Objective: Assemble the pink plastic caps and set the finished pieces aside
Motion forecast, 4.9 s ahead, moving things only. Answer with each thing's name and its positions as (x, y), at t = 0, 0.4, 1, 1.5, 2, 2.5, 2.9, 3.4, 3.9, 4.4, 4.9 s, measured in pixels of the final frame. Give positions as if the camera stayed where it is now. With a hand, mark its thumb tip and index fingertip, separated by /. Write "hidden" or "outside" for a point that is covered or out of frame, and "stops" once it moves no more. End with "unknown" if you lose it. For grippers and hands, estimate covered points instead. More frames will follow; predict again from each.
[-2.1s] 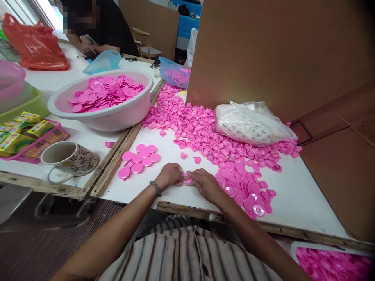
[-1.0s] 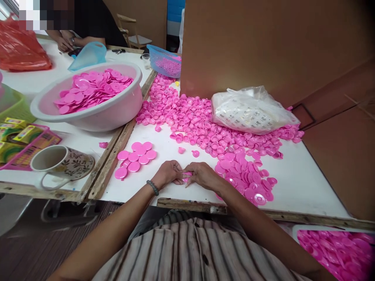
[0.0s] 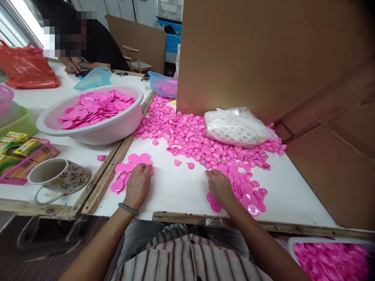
pink plastic cap: hidden hidden (198, 189) (184, 182) (185, 181) (179, 187) (179, 187) (180, 185) (162, 175) (156, 168) (156, 165)
small pink plastic insert: (191, 165) (192, 168) (217, 177) (186, 179) hidden hidden hidden hidden hidden hidden hidden
small pink plastic insert: (177, 162) (177, 162) (177, 162) (177, 162) (177, 162) (177, 162) (177, 162) (177, 162) (177, 162) (177, 162) (185, 177)
left hand: (150, 173)/(152, 168) (180, 175)/(179, 170) (198, 191)/(200, 188) (184, 184)/(184, 175) (186, 187)/(185, 177) (181, 184)/(174, 181) (180, 182)/(174, 179) (179, 187)/(175, 181) (164, 176)/(159, 174) (155, 172)/(154, 167) (181, 187)/(182, 173)
right hand: (215, 180)/(209, 178) (191, 168)/(188, 165) (215, 178)/(214, 178) (190, 182)/(188, 186) (188, 180)/(187, 184) (182, 187)/(178, 184) (179, 187)/(177, 185) (182, 186)/(181, 187) (207, 188)/(208, 185) (187, 168)/(185, 171) (188, 178)/(185, 182)

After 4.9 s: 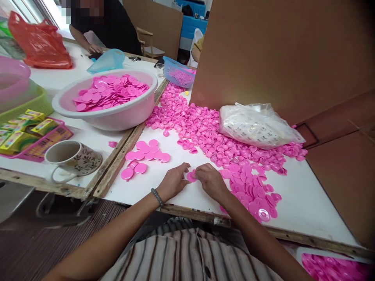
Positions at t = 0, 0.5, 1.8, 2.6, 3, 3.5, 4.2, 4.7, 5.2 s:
pink plastic cap: (191, 177) (188, 177) (185, 185) (169, 173) (161, 168) (151, 162) stops
pink plastic cap: hidden hidden hidden hidden hidden (194, 179) (187, 171) (186, 181) (183, 181)
left hand: (190, 182)/(192, 169) (189, 181)/(190, 167) (190, 186)/(181, 180) (170, 173)/(165, 171) (167, 170)/(166, 165) (193, 181)/(194, 172) (187, 172)/(186, 170) (186, 185)/(186, 172) (183, 185)/(186, 174)
right hand: (198, 174)/(195, 178) (195, 180)/(191, 182) (185, 189)/(184, 181) (212, 182)/(212, 173) (230, 182)/(221, 172) (215, 160)/(214, 159) (215, 175)/(214, 174) (195, 180)/(192, 183) (189, 185)/(186, 189)

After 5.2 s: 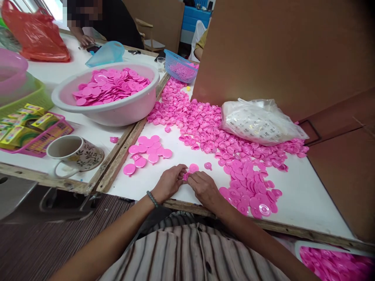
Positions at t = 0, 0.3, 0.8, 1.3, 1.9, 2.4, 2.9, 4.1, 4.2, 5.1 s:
pink plastic cap: (185, 176) (189, 180) (186, 186) (187, 185) (187, 188) (160, 163) stops
small pink plastic insert: (208, 165) (208, 165) (208, 165) (208, 165) (208, 165) (207, 168) (208, 169) (190, 170) (189, 169) hidden
left hand: (185, 181)/(188, 170) (188, 182)/(188, 176) (190, 182)/(182, 178) (191, 187)/(183, 180) (191, 186)/(186, 178) (186, 170)/(184, 165) (191, 174)/(192, 164) (188, 176)/(190, 163) (189, 175)/(190, 163) (186, 174)/(190, 164)
right hand: (191, 181)/(189, 185) (193, 177)/(190, 176) (185, 188)/(186, 184) (187, 189)/(185, 182) (188, 190)/(187, 185) (206, 168)/(203, 161) (209, 172)/(205, 174) (194, 172)/(190, 176) stops

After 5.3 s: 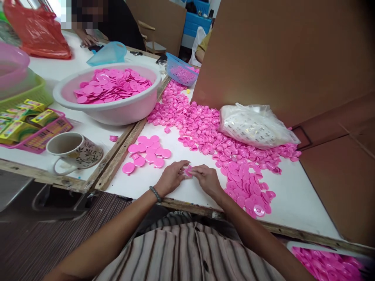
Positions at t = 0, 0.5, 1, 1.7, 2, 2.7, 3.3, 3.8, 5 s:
pink plastic cap: (189, 172) (190, 179) (191, 179) (192, 180) (175, 168) (166, 159) stops
pink plastic cap: hidden hidden hidden hidden (221, 193) (193, 173) (186, 172) (186, 173) (189, 176)
small pink plastic insert: hidden hidden hidden hidden hidden hidden (201, 162) (189, 168) hidden
left hand: (187, 175)/(189, 164) (192, 177)/(186, 173) (191, 178)/(187, 172) (190, 181)/(188, 174) (176, 168)/(173, 163) (187, 172)/(188, 167) (192, 181)/(191, 167) (186, 177)/(187, 165) (192, 178)/(187, 172)
right hand: (192, 171)/(188, 172) (191, 180)/(189, 179) (191, 182)/(186, 174) (190, 185)/(189, 176) (220, 198)/(219, 192) (199, 165)/(195, 164) (205, 163)/(206, 168) (193, 171)/(190, 172) (194, 177)/(188, 174)

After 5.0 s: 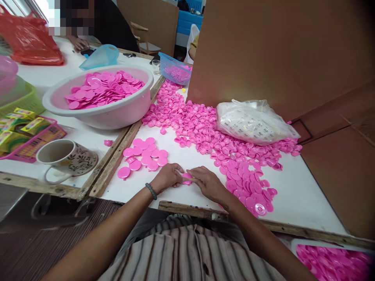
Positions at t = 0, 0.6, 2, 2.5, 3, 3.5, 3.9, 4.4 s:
pink plastic cap: hidden hidden hidden hidden hidden hidden (216, 193) (186, 178)
small pink plastic insert: hidden hidden (207, 164) (203, 170) (199, 166) (203, 175) (202, 170) hidden
left hand: (189, 180)/(185, 174) (190, 176)/(183, 174) (153, 144)/(151, 143) (206, 177)/(205, 165) (200, 168)/(202, 165) (200, 178)/(202, 173) (200, 173)/(201, 168) (193, 186)/(191, 172)
right hand: (192, 179)/(185, 176) (189, 181)/(187, 180) (205, 162)/(204, 165) (217, 166)/(214, 166) (215, 168)/(211, 164) (207, 154)/(203, 153) (215, 195)/(214, 194) (203, 171)/(202, 174)

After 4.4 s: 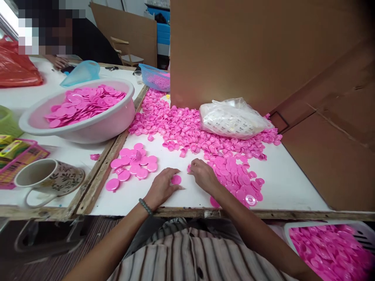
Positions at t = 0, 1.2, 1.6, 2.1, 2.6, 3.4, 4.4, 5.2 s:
pink plastic cap: (176, 180) (176, 182) (176, 180) (177, 182) (179, 184) (153, 162) hidden hidden
left hand: (183, 186)/(180, 173) (177, 185)/(175, 179) (176, 183)/(172, 176) (177, 183)/(172, 178) (181, 188)/(176, 177) (154, 161)/(151, 158) (190, 185)/(190, 172) (190, 185)/(187, 179)
right hand: (192, 170)/(191, 174) (182, 179)/(177, 175) (177, 182)/(179, 186) (178, 184)/(175, 183) (180, 187)/(176, 187) (206, 157)/(205, 159) (202, 177)/(198, 179) (192, 176)/(189, 172)

